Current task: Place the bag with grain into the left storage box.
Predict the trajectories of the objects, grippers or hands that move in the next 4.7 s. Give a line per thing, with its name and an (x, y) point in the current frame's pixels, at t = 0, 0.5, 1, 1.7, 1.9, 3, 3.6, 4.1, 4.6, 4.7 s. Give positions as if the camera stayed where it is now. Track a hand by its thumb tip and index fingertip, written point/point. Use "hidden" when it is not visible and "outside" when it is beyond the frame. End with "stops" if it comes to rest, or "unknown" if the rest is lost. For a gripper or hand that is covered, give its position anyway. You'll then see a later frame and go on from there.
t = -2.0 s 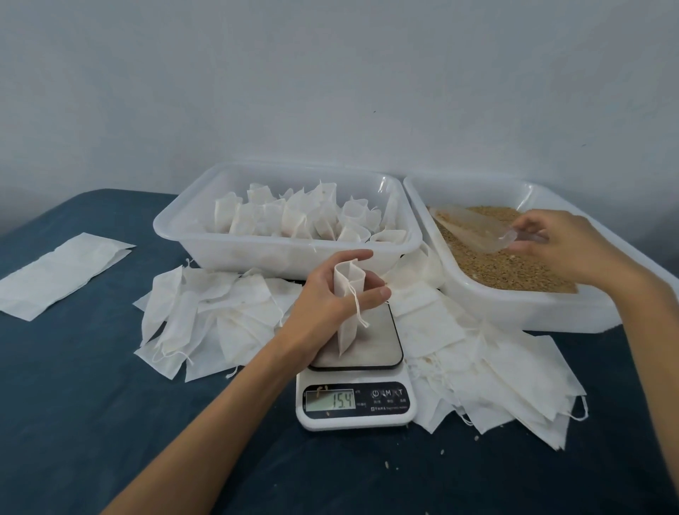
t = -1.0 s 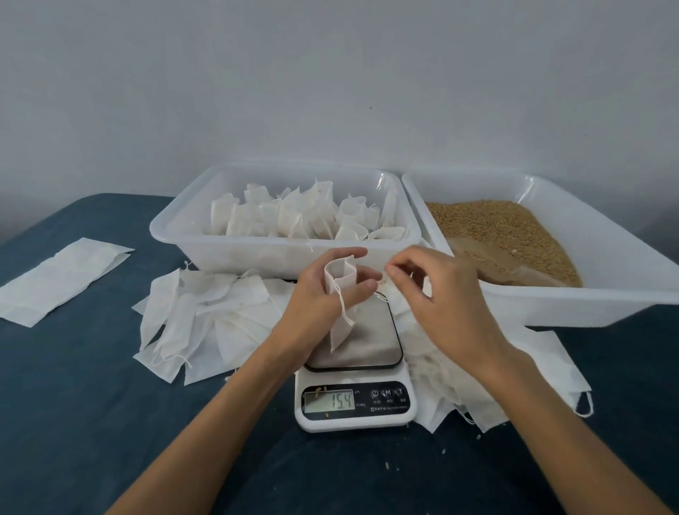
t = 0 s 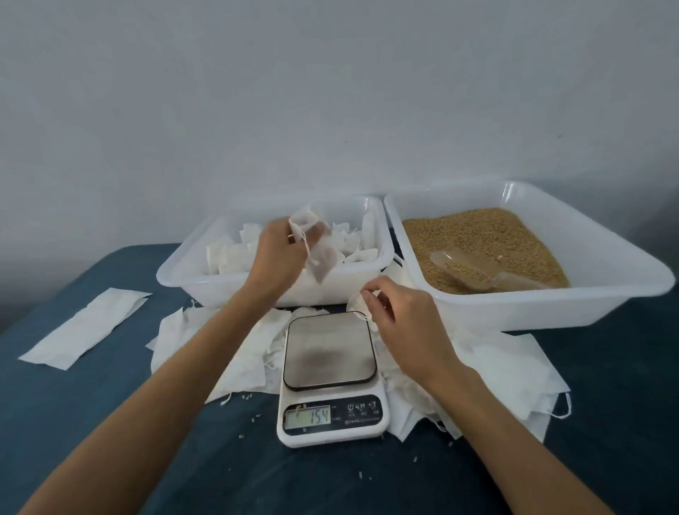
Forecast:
white drawstring bag: (315, 244) (361, 232) (364, 239) stops
white drawstring bag: hidden hidden hidden (391, 294) (381, 278) (363, 298) (373, 299) (353, 303) (350, 292) (348, 292)
left hand: (316, 225)/(324, 241) (331, 234)/(341, 239) (339, 237)/(344, 225) (387, 297)/(387, 298) (378, 280)/(363, 290) (345, 288)/(354, 285) (359, 311)/(364, 304) (329, 296)/(335, 290) (322, 288)/(329, 284) (332, 292)/(342, 284)
right hand: (366, 293)/(363, 297) (368, 290)/(367, 296) (387, 265)/(381, 269) (421, 244)/(415, 248) (410, 250)/(403, 251) (365, 280)/(360, 280) (367, 286)/(367, 288) (367, 293)/(373, 301) (367, 287)/(367, 291) (368, 284)/(370, 291)

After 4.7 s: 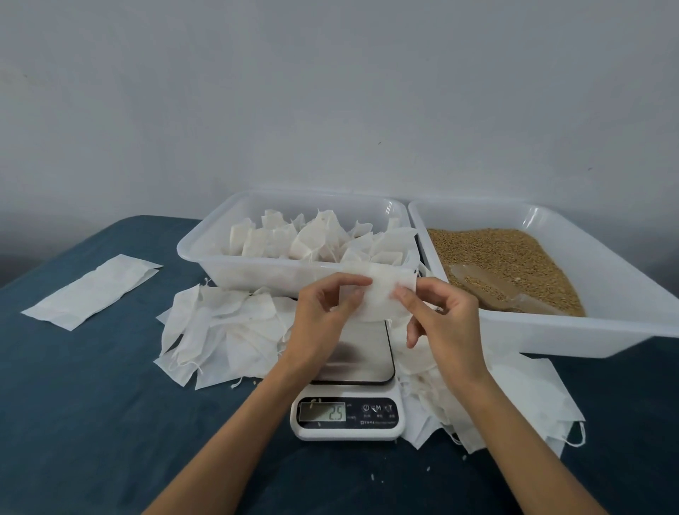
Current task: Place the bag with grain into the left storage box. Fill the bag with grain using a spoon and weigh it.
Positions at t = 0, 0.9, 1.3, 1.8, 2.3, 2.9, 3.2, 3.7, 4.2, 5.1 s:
clear plastic scoop: (493, 290) (493, 290) (492, 289) (490, 288) (495, 290) (475, 281) (462, 242) (461, 256) (436, 274) (423, 272)
white drawstring bag: (377, 292) (375, 306) (366, 302) (353, 300) (356, 301) (356, 303) (354, 300) (357, 302) stops
left hand: (359, 290)/(370, 283) (364, 287)/(356, 261) (391, 314)/(382, 292) (382, 299)/(370, 283) (383, 300)/(374, 289) (383, 302)/(375, 289) (382, 301)/(373, 287) (385, 303)/(377, 288) (390, 306)/(378, 287) (389, 307)/(383, 286)
right hand: (399, 286)/(399, 294) (391, 294)/(410, 325) (415, 228)/(407, 252) (521, 307)/(533, 307) (523, 289)/(533, 287) (467, 264)/(473, 262) (491, 253)/(494, 254) (480, 274)/(476, 267) (466, 271)/(449, 254) (469, 255)/(443, 239)

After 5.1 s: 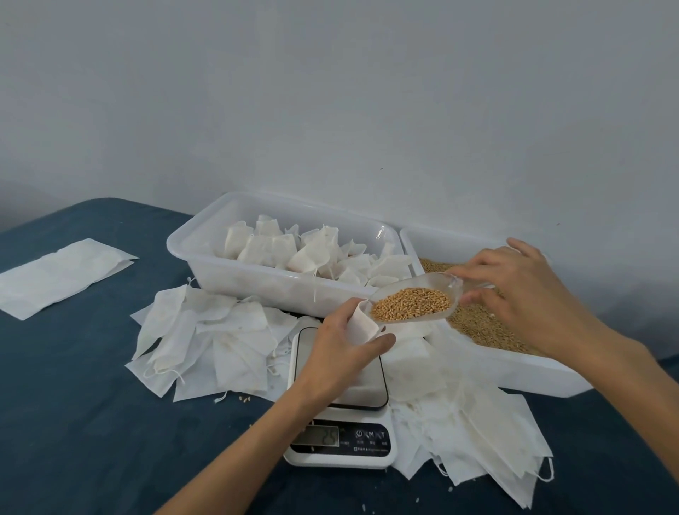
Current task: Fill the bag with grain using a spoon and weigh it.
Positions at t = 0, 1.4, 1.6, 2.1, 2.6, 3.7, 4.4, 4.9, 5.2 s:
white drawstring bag: (362, 329) (361, 329) (360, 329) (360, 329) (359, 334) (352, 334) stops
right hand: (469, 291)/(447, 273) (465, 289)/(445, 270) (467, 289)/(443, 271) (465, 288)/(443, 270) (464, 294)/(445, 274) (462, 285)/(441, 268) (460, 293)/(441, 277) (449, 303)/(439, 284) (451, 307)/(440, 288)

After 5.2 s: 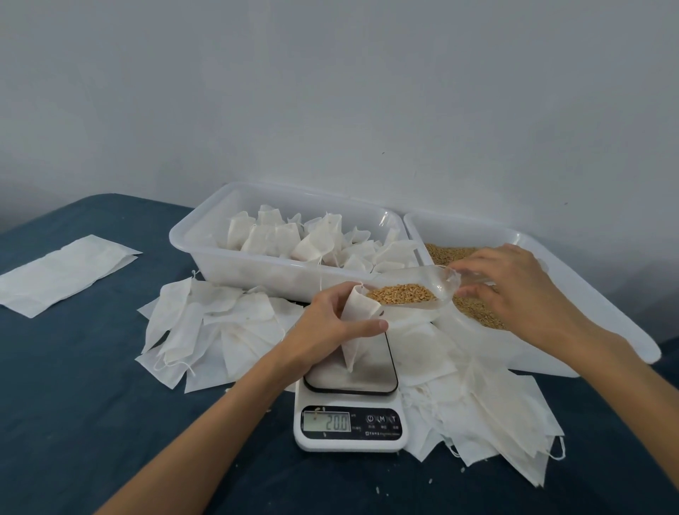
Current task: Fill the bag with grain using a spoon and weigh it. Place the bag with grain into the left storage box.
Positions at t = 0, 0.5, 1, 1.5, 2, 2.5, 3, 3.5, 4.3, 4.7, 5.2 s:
clear plastic scoop: (417, 288) (417, 284) (415, 284) (453, 266) (476, 306) (503, 309) stops
white drawstring bag: (358, 323) (359, 323) (357, 323) (354, 322) (357, 323) (369, 320) (374, 228) (346, 242) (357, 239) stops
white drawstring bag: hidden hidden hidden hidden hidden hidden hidden hidden (407, 309) (392, 308) (385, 313)
left hand: (388, 322)/(384, 294) (390, 324)/(384, 299) (388, 325)/(382, 302) (382, 323)/(376, 296) (362, 323)/(377, 295) (358, 310)/(370, 310) (358, 218)/(360, 226) (335, 247)/(334, 238) (393, 299)/(392, 307) (394, 309)/(397, 308) (393, 313)/(391, 314)
right hand: (459, 290)/(448, 272) (468, 278)/(449, 263) (463, 282)/(447, 264) (472, 288)/(471, 276) (505, 322)/(513, 321) (401, 306)/(397, 308) (419, 301)/(414, 301) (432, 292)/(421, 294) (490, 282)/(465, 285) (390, 316)/(397, 311) (386, 320)/(397, 318)

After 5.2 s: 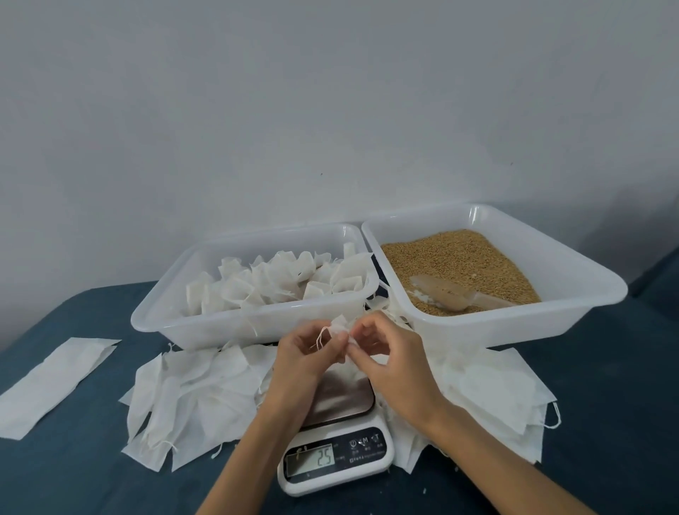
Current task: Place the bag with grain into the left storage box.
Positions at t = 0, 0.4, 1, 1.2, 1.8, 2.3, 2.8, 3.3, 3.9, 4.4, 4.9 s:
white drawstring bag: (341, 334) (343, 336) (343, 338) (343, 338) (346, 336) (357, 327) (341, 326) (343, 321) (338, 324) (348, 321) (344, 338)
left hand: (348, 332)/(350, 333) (342, 337)/(342, 324) (342, 341)/(343, 327) (347, 334)/(347, 325) (346, 334)/(344, 323) (327, 316)/(309, 297) (335, 324)/(336, 320) (315, 318)/(321, 322) (317, 318)/(324, 323) (314, 320)/(317, 315) (363, 347)/(361, 315)
right hand: (341, 342)/(350, 337) (359, 336)/(344, 338) (344, 340)/(343, 333) (347, 341)/(350, 335) (367, 338)/(350, 338) (368, 313)/(365, 319) (369, 317)/(371, 319) (361, 321)/(364, 330) (347, 338)/(356, 348) (381, 308)/(375, 321) (342, 300)/(370, 338)

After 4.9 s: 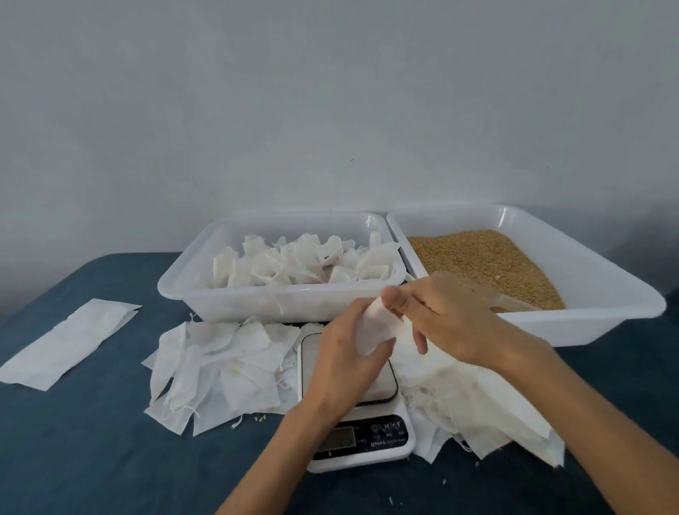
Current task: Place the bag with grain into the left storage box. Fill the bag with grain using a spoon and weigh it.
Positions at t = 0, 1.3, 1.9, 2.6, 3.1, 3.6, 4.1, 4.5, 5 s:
clear plastic scoop: (490, 298) (474, 291) (529, 274) (509, 260) (530, 268) (496, 260) (411, 275) (402, 274) (400, 278)
white drawstring bag: (377, 324) (349, 301) (344, 307) (345, 306) (347, 308) (350, 308) (355, 310) (355, 313) (356, 316)
left hand: (390, 335)/(395, 302) (380, 298)/(368, 298) (371, 307)/(362, 304) (370, 307)/(362, 301) (374, 311)/(365, 305) (377, 311)/(368, 301) (383, 311)/(374, 296) (382, 311)/(376, 293) (384, 316)/(375, 302)
right hand: (385, 284)/(402, 327) (492, 311)/(505, 299) (551, 269)/(564, 265) (526, 253)/(539, 260) (571, 264)/(566, 270) (519, 273)/(525, 276) (441, 271)/(430, 263) (439, 255)/(418, 244) (440, 257)/(418, 247)

